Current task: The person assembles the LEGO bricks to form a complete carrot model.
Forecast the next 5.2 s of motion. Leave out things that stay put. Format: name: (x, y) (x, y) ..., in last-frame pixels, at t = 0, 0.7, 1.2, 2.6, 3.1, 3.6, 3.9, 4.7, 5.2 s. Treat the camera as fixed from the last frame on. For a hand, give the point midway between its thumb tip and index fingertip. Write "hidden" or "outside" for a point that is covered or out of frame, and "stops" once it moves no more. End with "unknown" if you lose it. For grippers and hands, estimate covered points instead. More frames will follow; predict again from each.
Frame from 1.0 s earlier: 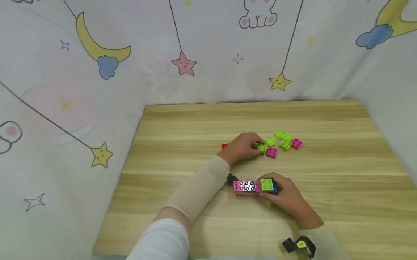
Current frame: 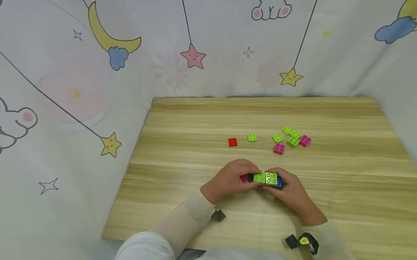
multicolored LEGO carrot assembly: (261, 181) (262, 181) (261, 181) (271, 182) (268, 180) stops
lime green square brick: (259, 178) (260, 178) (260, 178) (271, 179) stops
magenta square brick: (279, 149) (279, 149) (279, 149) (280, 149) (258, 153) (254, 174) (257, 175) stops
left hand: (255, 180) (257, 181) (256, 179) (274, 148) (253, 154) (251, 175) (253, 176) stops
right hand: (259, 180) (259, 179) (260, 180) (270, 180) stops

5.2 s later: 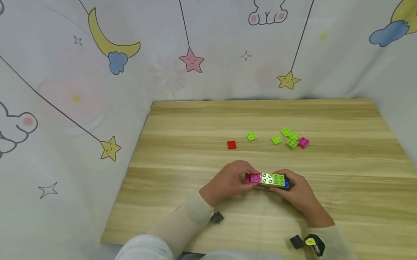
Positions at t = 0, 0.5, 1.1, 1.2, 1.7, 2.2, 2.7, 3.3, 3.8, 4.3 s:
multicolored LEGO carrot assembly: (267, 181) (266, 181) (266, 180) (265, 180) (265, 180) (265, 180) (265, 179) (265, 180) (272, 182) (284, 190)
lime green square brick: (267, 178) (267, 178) (267, 178) (266, 177) (265, 178) (265, 177) (264, 177) (264, 177) (270, 180) (283, 188)
magenta square brick: (256, 178) (256, 177) (255, 177) (255, 177) (254, 176) (255, 176) (255, 177) (255, 177) (261, 179) (273, 187)
magenta square brick: (303, 142) (303, 142) (304, 142) (305, 142) (277, 175) (275, 176) (274, 176) (273, 176) (280, 179) (294, 187)
left hand: (252, 180) (252, 179) (252, 179) (252, 179) (252, 178) (252, 179) (252, 179) (252, 179) (253, 163) (281, 148)
right hand: (265, 181) (299, 151) (296, 141) (297, 141) (273, 175) (269, 177) (267, 178) (266, 177) (270, 181) (283, 188)

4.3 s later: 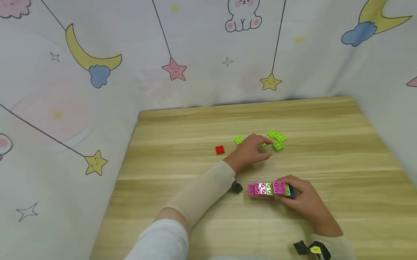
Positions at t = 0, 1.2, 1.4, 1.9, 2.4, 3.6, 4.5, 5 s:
multicolored LEGO carrot assembly: (270, 191) (265, 186) (260, 185) (250, 185) (250, 185) (245, 177) stops
lime green square brick: (270, 188) (263, 184) (258, 183) hidden hidden hidden hidden hidden
magenta square brick: (260, 188) (254, 183) (250, 183) hidden hidden (233, 176) stops
magenta square brick: (279, 188) (273, 183) (267, 182) (257, 181) (256, 181) (251, 172) stops
lime green square brick: (278, 145) (258, 157) (249, 171) (244, 182) (244, 182) (240, 174) stops
lime green square plate: (280, 137) (280, 137) (280, 137) (280, 137) (280, 137) (278, 137) (261, 156) (256, 170)
left hand: (267, 149) (254, 157) (244, 171) (242, 182) (242, 183) (234, 178) stops
right hand: (269, 189) (263, 185) (259, 184) (250, 185) (249, 184) (271, 138) (258, 157) (252, 174)

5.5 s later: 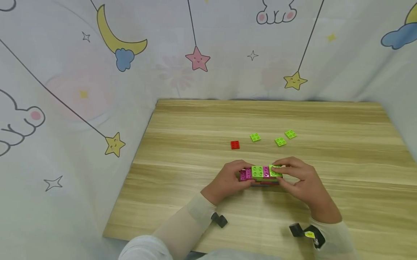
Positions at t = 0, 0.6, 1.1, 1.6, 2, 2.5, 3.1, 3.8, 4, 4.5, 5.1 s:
red square plate: (235, 145) (235, 145) (235, 145) (235, 144) (243, 152) (250, 170) stops
left hand: (251, 175) (251, 175) (233, 149) (232, 144) (238, 152) (247, 171) (249, 173) (249, 166) (245, 151) (252, 138) (251, 138)
right hand: (271, 174) (266, 170) (260, 174) stops

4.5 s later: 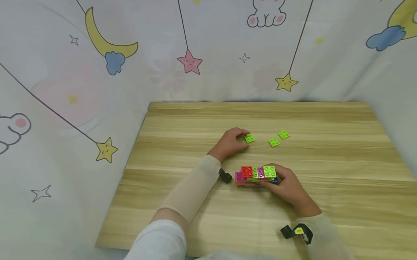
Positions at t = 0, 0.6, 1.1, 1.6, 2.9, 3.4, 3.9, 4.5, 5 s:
lime green square plate: (250, 138) (249, 138) (253, 164) (259, 171) (258, 171) (259, 172) (257, 171) stops
lime green square plate: (283, 134) (283, 134) (283, 134) (283, 134) (283, 134) (283, 134) (283, 134) (286, 140) (281, 156)
left hand: (246, 139) (245, 139) (249, 166) (252, 174) (256, 175) (254, 177) (244, 171) stops
right hand: (256, 175) (256, 175) (255, 175) (256, 175) (255, 176) (262, 167) (279, 137) (278, 139) (276, 157)

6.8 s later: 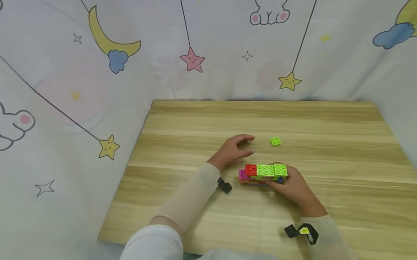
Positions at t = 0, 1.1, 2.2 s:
multicolored LEGO carrot assembly: (263, 174) (277, 176) (270, 172)
lime green square plate: (271, 170) (286, 172) (278, 168)
red square plate: (251, 170) (265, 171) (261, 167)
lime green square plate: (262, 170) (276, 172) (269, 168)
lime green square plate: (280, 170) (296, 171) (287, 169)
lime green square plate: (275, 142) (269, 139) (252, 166)
left hand: (250, 144) (263, 140) (246, 169)
right hand: (261, 174) (274, 175) (267, 173)

